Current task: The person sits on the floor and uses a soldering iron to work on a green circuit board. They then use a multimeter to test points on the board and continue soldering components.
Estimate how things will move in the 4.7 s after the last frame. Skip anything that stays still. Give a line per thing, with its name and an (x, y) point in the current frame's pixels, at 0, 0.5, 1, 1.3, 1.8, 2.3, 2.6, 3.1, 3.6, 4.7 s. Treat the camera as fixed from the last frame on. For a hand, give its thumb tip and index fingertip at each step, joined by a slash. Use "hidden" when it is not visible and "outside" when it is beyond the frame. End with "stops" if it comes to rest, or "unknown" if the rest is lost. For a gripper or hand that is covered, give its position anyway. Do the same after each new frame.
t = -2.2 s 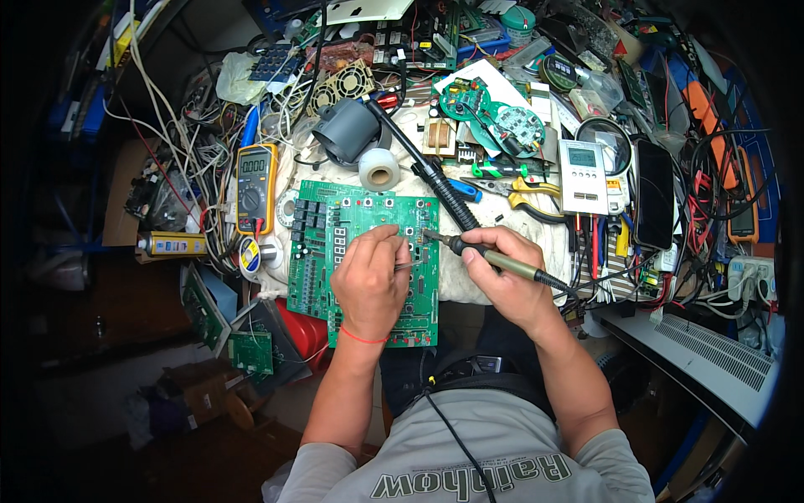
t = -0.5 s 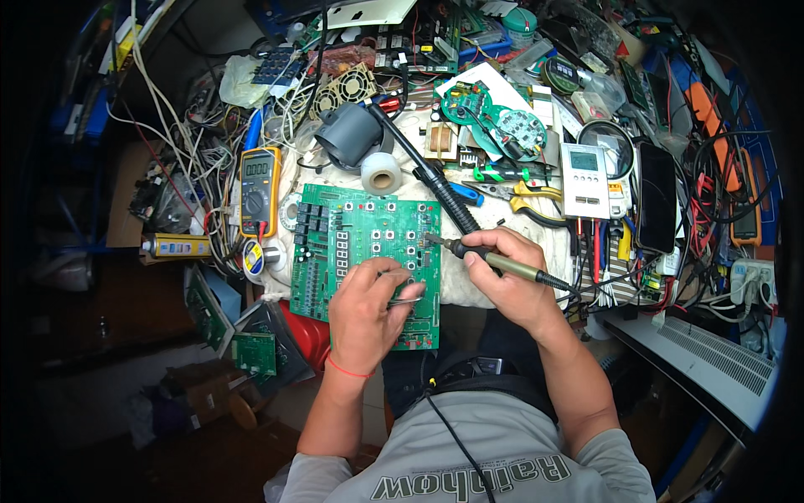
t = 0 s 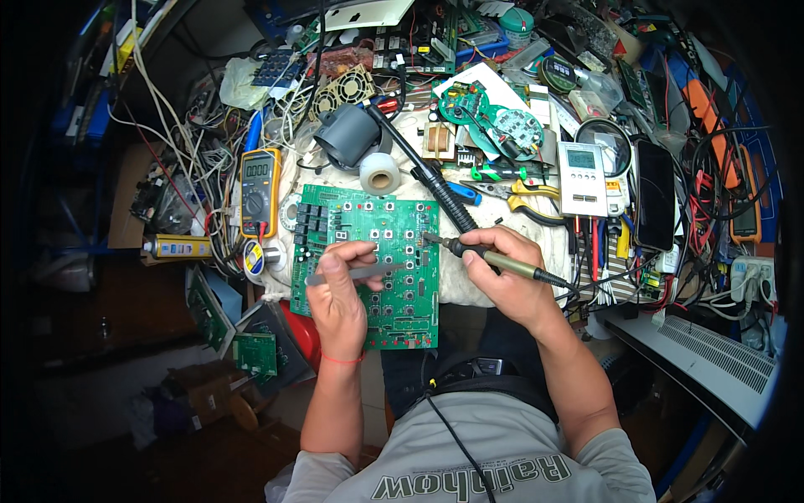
soldering iron: (500, 260) (499, 256) (500, 256) (500, 255) (499, 254) (501, 249) (502, 246) (502, 244) (503, 242) (510, 245)
metal tweezers: (358, 273) (379, 250) (380, 248) (380, 247) (376, 241) (373, 238) (371, 239) (373, 238) (372, 240) (370, 244)
left hand: (331, 253)/(372, 249) (393, 254)/(387, 239) (394, 250)/(388, 236) (394, 248)/(388, 236) (391, 238)/(385, 229) stops

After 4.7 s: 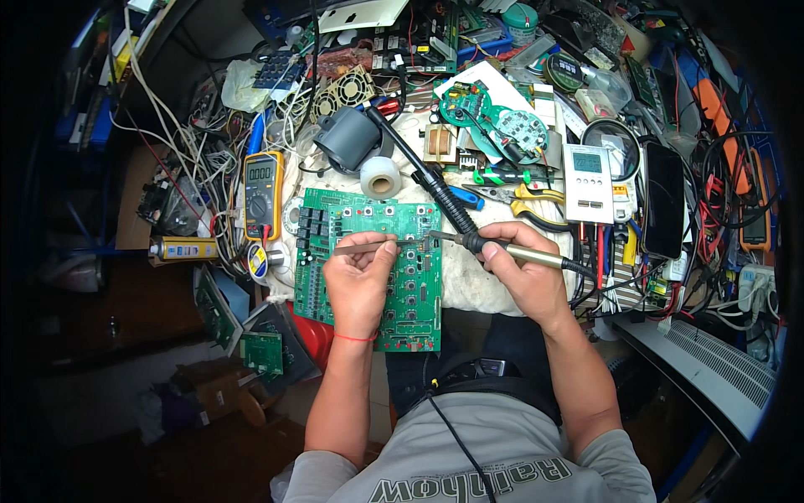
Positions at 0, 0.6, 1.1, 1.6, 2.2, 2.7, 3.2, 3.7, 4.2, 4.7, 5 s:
soldering iron: (513, 250) (531, 253) (673, 70) (624, 32) (619, 58) stops
metal tweezers: (372, 248) (359, 253) (307, 321) (319, 353) (449, 355) (498, 331) (517, 242) (508, 259) stops
left hand: (390, 243)/(382, 236) (374, 249)/(364, 239) (309, 319)/(294, 303) (318, 350)/(309, 336) (448, 357)/(459, 348) (489, 359)/(505, 344) (383, 364)/(377, 358) (283, 316)/(286, 307) (269, 290)/(270, 281) (279, 298)/(280, 290) (263, 261)/(266, 255)
right hand: (482, 248)/(480, 235) (510, 253)/(508, 231) (648, 44)/(644, 50) (611, 20)/(608, 30) (543, 301)/(536, 274) (501, 310)/(499, 286) (529, 253)/(528, 230) (552, 285)/(555, 267) (552, 298)/(553, 286) (551, 303)/(551, 292) (557, 294)/(557, 286)

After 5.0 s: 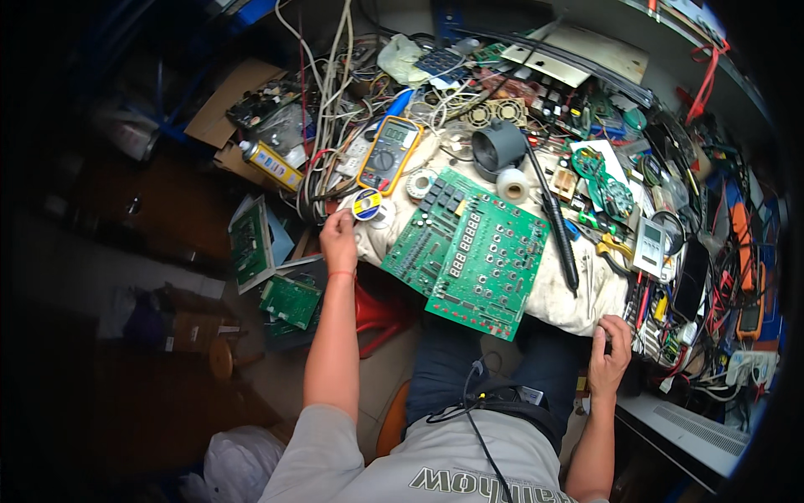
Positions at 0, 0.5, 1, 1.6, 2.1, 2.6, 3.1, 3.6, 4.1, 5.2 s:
red test probe with lead: hidden (333, 218) (366, 296) (379, 346) (391, 365) (564, 395) (718, 392) (664, 352) (659, 322) (655, 325)
black test probe with lead: hidden hidden hidden (377, 349) (391, 359) (552, 398) (712, 396) (650, 345) (640, 314) (627, 303)
left hand: (346, 213)/(348, 211) (362, 221)/(357, 224) (381, 306)/(384, 313) (315, 290)/(314, 306) (352, 357)/(358, 313) (207, 263)/(221, 300) (248, 278)/(254, 301) (338, 239)/(333, 240) (381, 164)/(367, 168) (394, 179)/(385, 151)
right hand: (601, 330)/(603, 323) (601, 328)/(604, 321) (589, 346)/(592, 337) (401, 369)/(397, 350) (399, 380)/(407, 374) (569, 401)/(574, 388) (729, 368)/(736, 351) (690, 359)/(662, 340) (677, 352)/(647, 337) (655, 335)/(630, 330)

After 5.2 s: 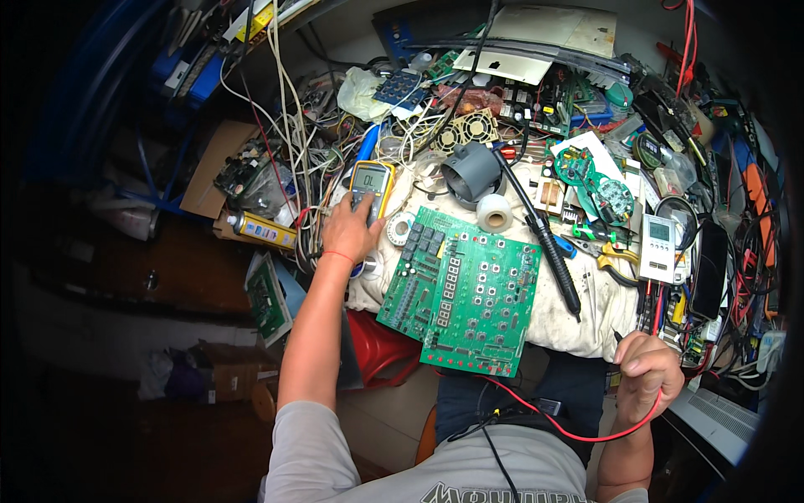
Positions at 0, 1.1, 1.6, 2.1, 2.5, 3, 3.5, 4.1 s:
red test probe with lead: (655, 365) (614, 398) (573, 377) (511, 427) (648, 385) (568, 333) (550, 300) (545, 301)
black test probe with lead: (622, 342) (590, 363) (552, 361) (474, 414) (424, 351) (440, 282) (491, 298) (492, 298)
left hand: (380, 222)/(366, 194) (381, 223)/(374, 192) (498, 360)/(507, 329) (500, 375)/(507, 344) (423, 317)/(428, 308) (459, 267)/(469, 248) (504, 294)/(505, 285) (506, 294)/(507, 285)
right hand: (651, 382)/(629, 368) (580, 435)/(576, 403) (522, 469)/(523, 415) (494, 423)/(483, 404) (625, 434)/(626, 380) (609, 315)/(553, 307) (537, 297)/(542, 280) (533, 298)/(538, 283)

